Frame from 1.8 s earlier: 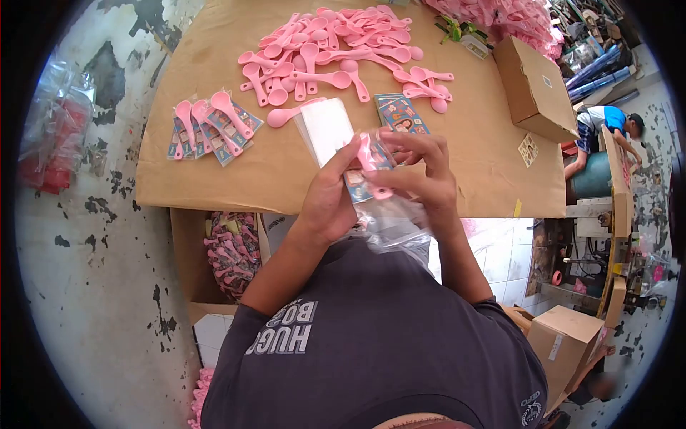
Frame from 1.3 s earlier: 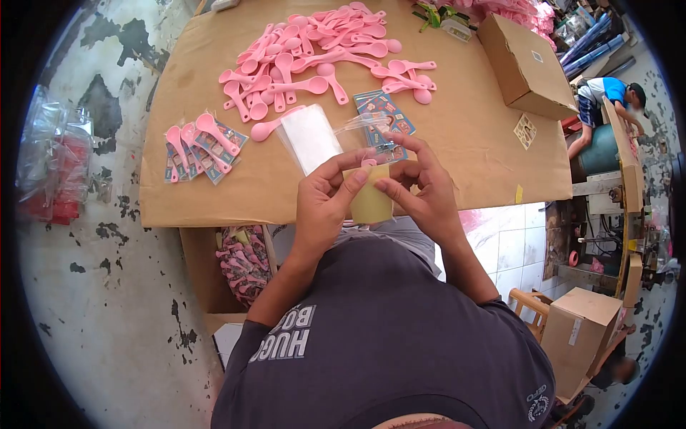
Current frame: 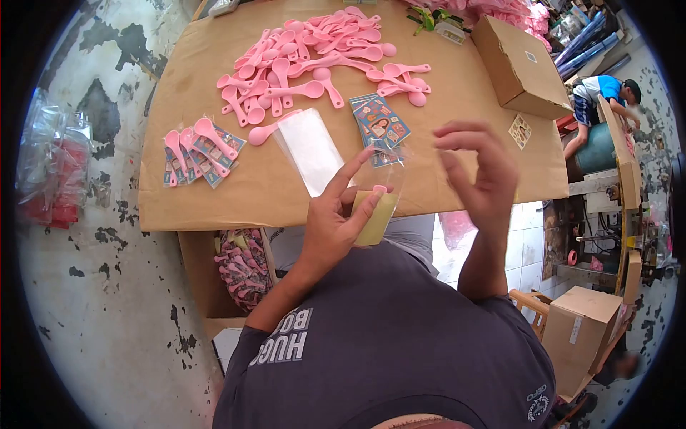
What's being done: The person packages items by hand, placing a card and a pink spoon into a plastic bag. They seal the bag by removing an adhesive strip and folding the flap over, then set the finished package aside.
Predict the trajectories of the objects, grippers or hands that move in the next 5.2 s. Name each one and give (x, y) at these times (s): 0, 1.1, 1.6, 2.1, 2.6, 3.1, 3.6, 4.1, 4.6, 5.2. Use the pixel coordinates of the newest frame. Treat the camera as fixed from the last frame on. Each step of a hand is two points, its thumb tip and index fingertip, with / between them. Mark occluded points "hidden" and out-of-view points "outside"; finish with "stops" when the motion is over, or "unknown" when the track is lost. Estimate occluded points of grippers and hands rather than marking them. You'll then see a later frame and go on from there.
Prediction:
clear bag packed with card and pink spoon: (374, 212) (362, 203) (369, 200) (369, 189) (372, 185) (364, 190) (378, 197) (376, 198) (362, 174) (223, 139)
left hand: (380, 195)/(367, 149) (362, 190)/(360, 164) (361, 185)/(361, 169) (360, 170)/(357, 152) (365, 167)/(363, 151) (351, 170)/(355, 155) (353, 171)/(361, 164) (356, 177)/(356, 167) (357, 184)/(355, 153) (211, 159)/(213, 137)
right hand: (443, 151)/(443, 137) (547, 163)/(542, 158) (550, 173)/(551, 170) (497, 167)/(492, 173) (434, 155)/(422, 163) (385, 166)/(380, 159) (406, 163)/(397, 162) (398, 172)/(392, 169) (379, 185)/(384, 149) (487, 165)/(488, 167)

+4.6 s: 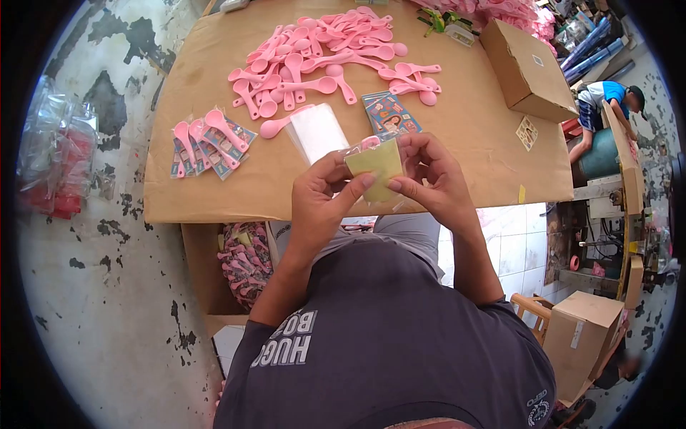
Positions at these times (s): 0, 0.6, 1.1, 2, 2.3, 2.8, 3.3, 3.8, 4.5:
clear bag packed with card and pink spoon: (375, 168) (235, 131) (242, 129) stops
left hand: (372, 176)/(370, 146) (223, 149)/(226, 126) (389, 167)/(395, 154) (436, 255)/(462, 242) (438, 268)/(440, 258) (423, 216)/(420, 183) (438, 273)/(441, 261) (444, 283)/(442, 273) (500, 305)/(475, 324)
right hand: (394, 179)/(399, 143) (497, 163)/(498, 165) (464, 136)/(471, 123) (462, 170)/(479, 146) (414, 172)/(428, 134) (468, 208)/(466, 197) (445, 209)/(443, 183) (397, 204)/(384, 182) (480, 189)/(477, 180)

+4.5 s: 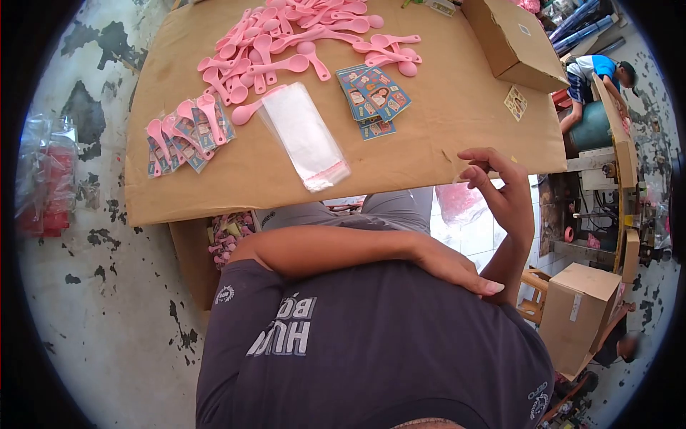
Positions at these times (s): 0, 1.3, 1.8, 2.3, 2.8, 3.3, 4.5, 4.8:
clear plastic bag: (303, 136) (303, 136) (303, 136) (303, 136) (303, 136) (303, 136) (298, 132) (292, 125)
left hand: (496, 286)/(471, 304) (480, 299)/(463, 302) (470, 284)/(465, 285) (459, 282)/(435, 285) (447, 284)/(432, 284) (407, 265)/(422, 255) (288, 163)/(284, 150) (299, 167)/(298, 152)
right hand: (469, 162)/(465, 153) (375, 36)/(384, 12) (339, 22)/(330, 4) outside (394, 1)/outside (439, 196)/(434, 189) (329, 137)/(333, 130) (329, 139)/(332, 129)

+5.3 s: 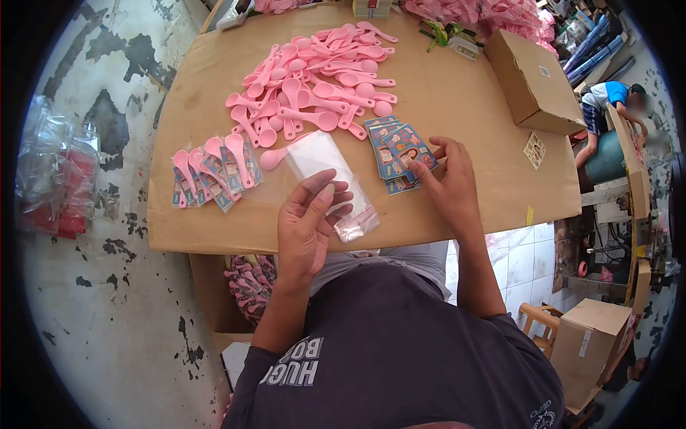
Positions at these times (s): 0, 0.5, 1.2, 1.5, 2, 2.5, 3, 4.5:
clear plastic bag: (322, 188) (314, 189) (314, 191) (325, 191) (328, 189) (331, 190) (367, 187) (281, 200)
blue illustrated card: (411, 151) (416, 134) (381, 188) (395, 192) (403, 198) (388, 206) (367, 187) (274, 199)
left hand: (325, 187)/(332, 172) (328, 183)/(335, 177) (336, 180)/(340, 165) (351, 182)/(354, 166) (355, 181)/(358, 162) (363, 186)/(368, 169) (381, 196)/(384, 180) (244, 178)/(261, 163)
right hand: (417, 157)/(436, 140) (421, 139)/(427, 137) (392, 193)/(389, 190) (402, 199)/(398, 194) (411, 204)/(405, 199) (396, 211)/(392, 206) (401, 192)/(402, 186) (354, 124)/(359, 111)

